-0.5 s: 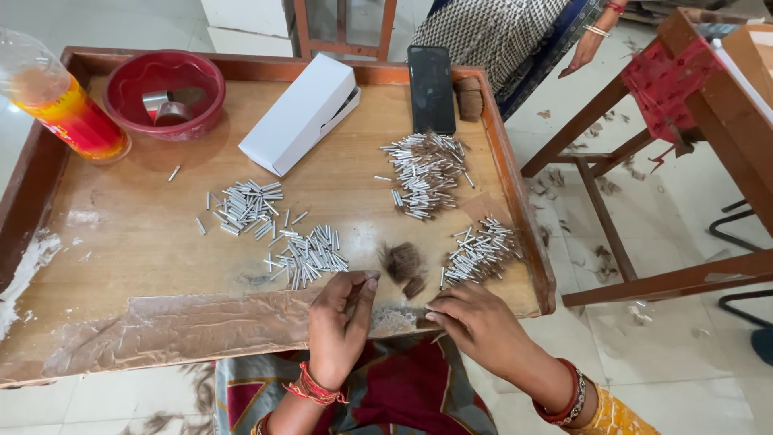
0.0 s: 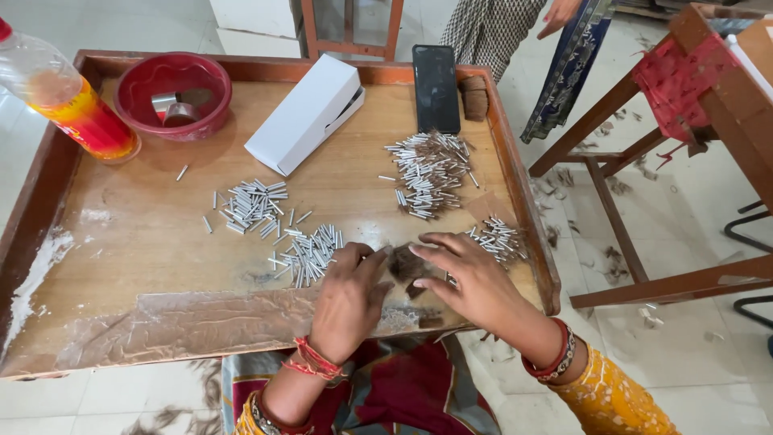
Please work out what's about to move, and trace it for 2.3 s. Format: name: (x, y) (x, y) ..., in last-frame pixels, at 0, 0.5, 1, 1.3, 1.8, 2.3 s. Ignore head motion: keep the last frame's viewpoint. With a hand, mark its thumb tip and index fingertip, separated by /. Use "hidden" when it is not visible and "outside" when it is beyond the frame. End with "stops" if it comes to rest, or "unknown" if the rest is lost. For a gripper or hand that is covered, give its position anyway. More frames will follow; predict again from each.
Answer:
wisp of dark brown hair: (394, 257) (387, 258) (359, 277) hidden hidden hidden
left hand: (384, 285)/(381, 251) (388, 276)/(382, 261) (353, 285)/(352, 280) (241, 362)/(237, 358) (168, 413)/(160, 410) (283, 352)/(272, 345)
right hand: (420, 282)/(416, 247) (411, 265)/(406, 247) (412, 263)/(408, 244) (438, 270)/(432, 244) (410, 262)/(409, 244) (428, 278)/(424, 262)

